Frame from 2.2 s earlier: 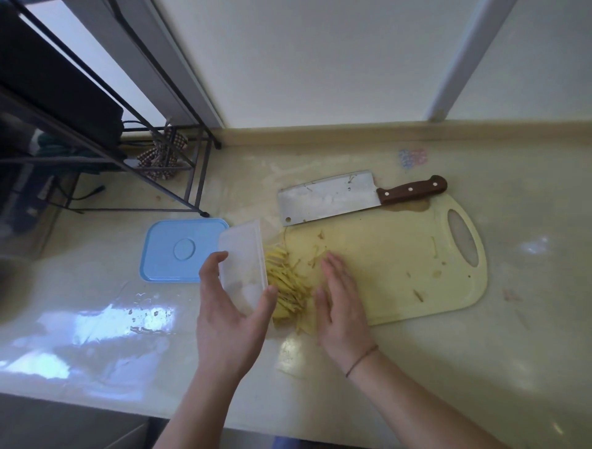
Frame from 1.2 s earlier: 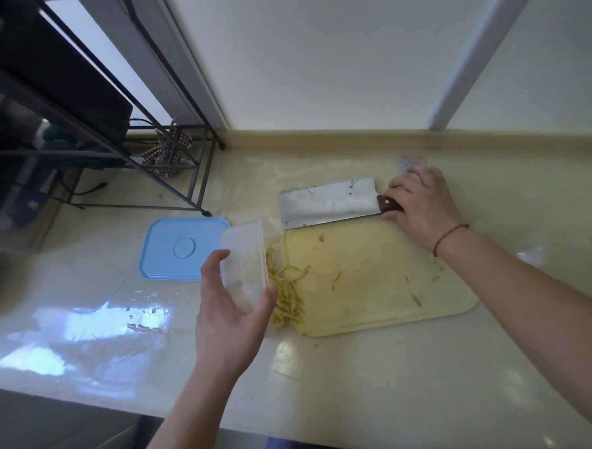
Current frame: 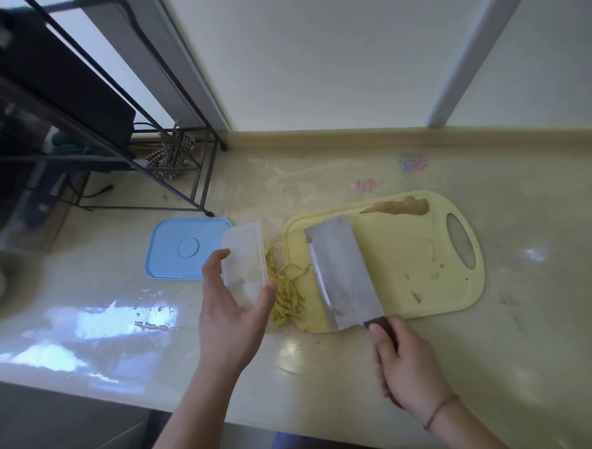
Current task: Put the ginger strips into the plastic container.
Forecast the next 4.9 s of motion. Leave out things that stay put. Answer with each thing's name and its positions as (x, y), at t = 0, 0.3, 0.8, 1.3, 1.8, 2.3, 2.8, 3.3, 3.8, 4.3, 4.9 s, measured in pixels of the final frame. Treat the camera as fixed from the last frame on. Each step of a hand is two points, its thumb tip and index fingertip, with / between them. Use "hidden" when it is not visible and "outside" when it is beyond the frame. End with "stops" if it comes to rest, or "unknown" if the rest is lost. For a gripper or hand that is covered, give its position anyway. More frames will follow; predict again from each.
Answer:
clear plastic container: (255, 270) (249, 269) (234, 283) (228, 284) (230, 282) (219, 295) (237, 281) (245, 273) (234, 288) (235, 293) (254, 285)
cleaver with wooden handle: (354, 292) (319, 296) (355, 253) (373, 250) (373, 250) stops
pile of ginger strips: (286, 290) (273, 284) (259, 280) (253, 285) (239, 288) (221, 301) (240, 291) (249, 284) (250, 294) (255, 291) (260, 285)
left hand: (273, 285)/(234, 248) (267, 285)/(230, 252) (207, 292)/(194, 271) (189, 301)/(198, 269) (188, 298)/(203, 272) (185, 308)/(186, 269) (251, 297)/(220, 255) (266, 292)/(229, 251) (206, 295)/(197, 269) (201, 310)/(200, 275) (216, 309)/(219, 275)
right hand: (373, 328)/(366, 339) (328, 335)/(329, 351) (369, 289)/(367, 303) (390, 281)/(402, 296) (384, 282)/(403, 295) (346, 289)/(367, 266) (290, 297)/(293, 276) (260, 322)/(249, 318) (272, 286)/(259, 277) (268, 294)/(278, 260) (293, 277)/(282, 260)

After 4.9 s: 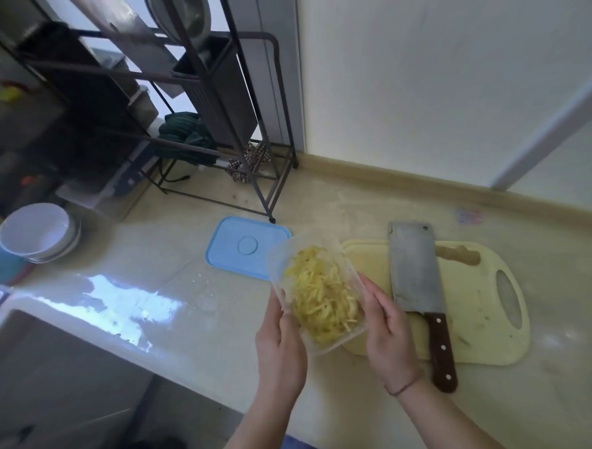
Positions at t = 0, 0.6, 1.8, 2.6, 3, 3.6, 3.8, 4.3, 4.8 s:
clear plastic container: (317, 293) (271, 303) (263, 309) stops
blue container lid: (247, 246) (247, 246) (247, 246) (247, 246) (247, 246) (247, 246) (249, 244) (242, 248) (199, 228)
cleaver with wooden handle: (420, 289) (420, 289) (420, 289) (443, 289) (543, 302) (524, 288) (512, 297) stops
yellow cutting board: (435, 301) (435, 301) (427, 301) (426, 302) (439, 302) (421, 299) stops
pile of ginger strips: (321, 294) (278, 309) (268, 314) (268, 314) (268, 314) (268, 314) (268, 314) (273, 308) (266, 307)
left hand: (279, 306)/(286, 276) (236, 316)/(236, 290) (346, 321)/(342, 294) (388, 334)/(377, 283) (404, 324)/(389, 287) (219, 245)/(206, 230) (235, 242)/(226, 214) (221, 234)/(221, 221) (161, 226)/(159, 218)
right hand: (354, 294)/(346, 276) (300, 327)/(307, 293) (367, 310)/(364, 307) (455, 343)/(461, 304) (540, 344)/(561, 320) (479, 315)/(502, 305) (291, 323)/(318, 304) (313, 289)/(299, 283) (258, 201)/(257, 234)

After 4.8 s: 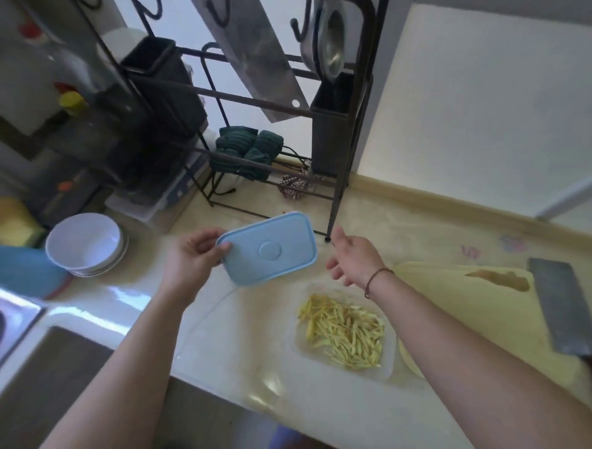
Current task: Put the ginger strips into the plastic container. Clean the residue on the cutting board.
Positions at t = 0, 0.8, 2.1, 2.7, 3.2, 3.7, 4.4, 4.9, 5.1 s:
clear plastic container: (342, 333) (341, 348) (336, 339) (337, 338) (330, 287) (324, 284) stops
blue container lid: (269, 249) (343, 329) (339, 330) (340, 327) (333, 272) stops
cleaver with wooden handle: (569, 322) (569, 322) (569, 322) (569, 322) (569, 322) (569, 330) (586, 325) outside outside
yellow cutting board: (486, 322) (486, 322) (486, 322) (486, 322) (486, 322) (478, 328) (461, 325) (453, 325) (452, 331)
left hand: (227, 246)/(229, 237) (307, 361)/(297, 322) (316, 274)/(317, 282) (321, 354)/(300, 297) (317, 296)/(299, 250) (443, 361)/(441, 334) (536, 331)/(514, 287) (524, 321)/(503, 267) (523, 328)/(503, 272)
right hand: (332, 225)/(326, 257) (387, 337)/(394, 311) (383, 282)/(390, 317) (370, 368)/(381, 330) (353, 307)/(364, 278) (583, 386)/outside outside (589, 357)/(586, 360) (573, 351)/(581, 361)

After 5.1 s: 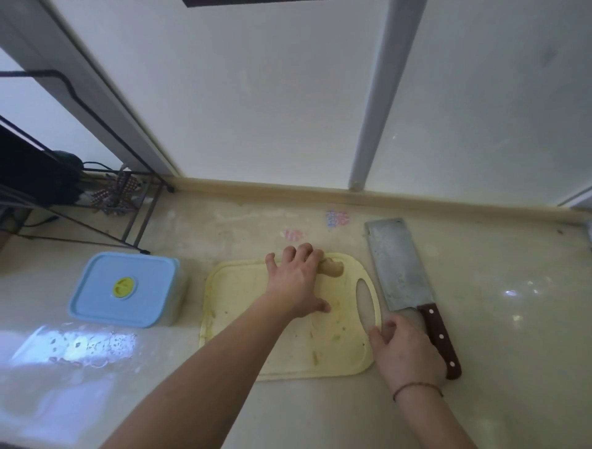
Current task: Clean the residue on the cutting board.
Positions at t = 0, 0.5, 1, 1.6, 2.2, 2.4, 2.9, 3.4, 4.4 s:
yellow cutting board: (290, 318) (285, 326) (284, 327) (280, 333) (290, 334) (282, 336) (282, 343) (283, 364) (291, 379)
left hand: (333, 305)/(320, 251) (330, 314)/(319, 258) (328, 313)/(320, 258) (327, 320)/(321, 263) (241, 334)/(221, 306) (215, 347)/(186, 333) (194, 335)/(188, 326) (188, 348)/(199, 342) (312, 376)/(316, 330)
right hand: (372, 320)/(381, 327) (360, 320)/(363, 336) (363, 317)/(372, 320) (357, 310)/(369, 329) (368, 333)/(374, 330) (364, 333)/(375, 325) (374, 323)/(366, 333) (387, 347)/(373, 352) (394, 365)/(381, 372)

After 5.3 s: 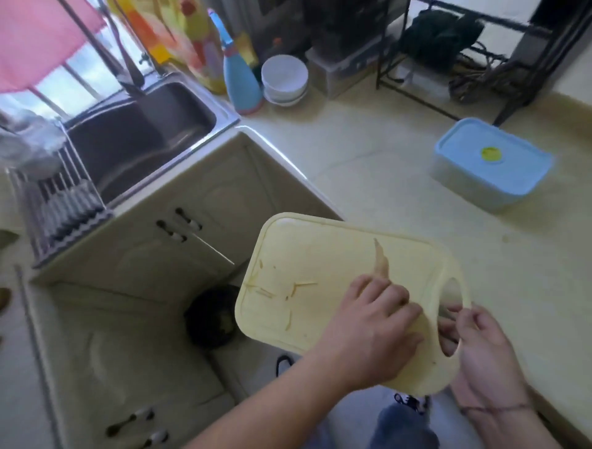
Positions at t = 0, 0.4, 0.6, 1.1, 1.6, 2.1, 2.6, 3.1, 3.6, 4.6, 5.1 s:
yellow cutting board: (352, 298) (235, 297) (218, 303) (220, 299) (224, 289) (209, 296) (217, 288) (215, 287) (202, 296) (213, 293) (212, 292)
long brown ginger peel: (381, 262) (275, 262) (254, 268) (241, 280) (207, 294) hidden hidden hidden hidden hidden hidden
left hand: (415, 333)/(407, 310) (277, 298)/(280, 269) (248, 303)/(254, 276) (226, 302)/(230, 284) (204, 314)/(203, 297) (218, 312)/(220, 293) (188, 318)/(178, 313) (193, 314)/(186, 311) (223, 304)/(208, 288) (196, 309)/(189, 293) (180, 328)/(182, 332)
right hand: (459, 307)/(449, 311) (310, 290)/(298, 295) (282, 290)/(269, 294) (262, 285)/(252, 286) (258, 277)/(248, 280) (240, 286)/(231, 287) (245, 280)/(235, 282) (242, 276)/(231, 279) (231, 287)/(224, 288) (239, 286)/(232, 289) (244, 280)/(236, 282)

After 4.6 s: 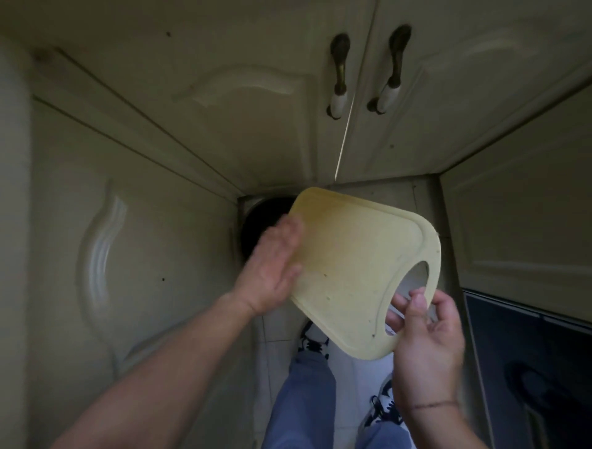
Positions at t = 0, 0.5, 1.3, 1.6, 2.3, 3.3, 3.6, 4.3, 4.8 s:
left hand: (302, 257)/(299, 217) (249, 244)/(245, 244) unknown
right hand: (419, 290)/(409, 292) (436, 286)/(426, 286) unknown

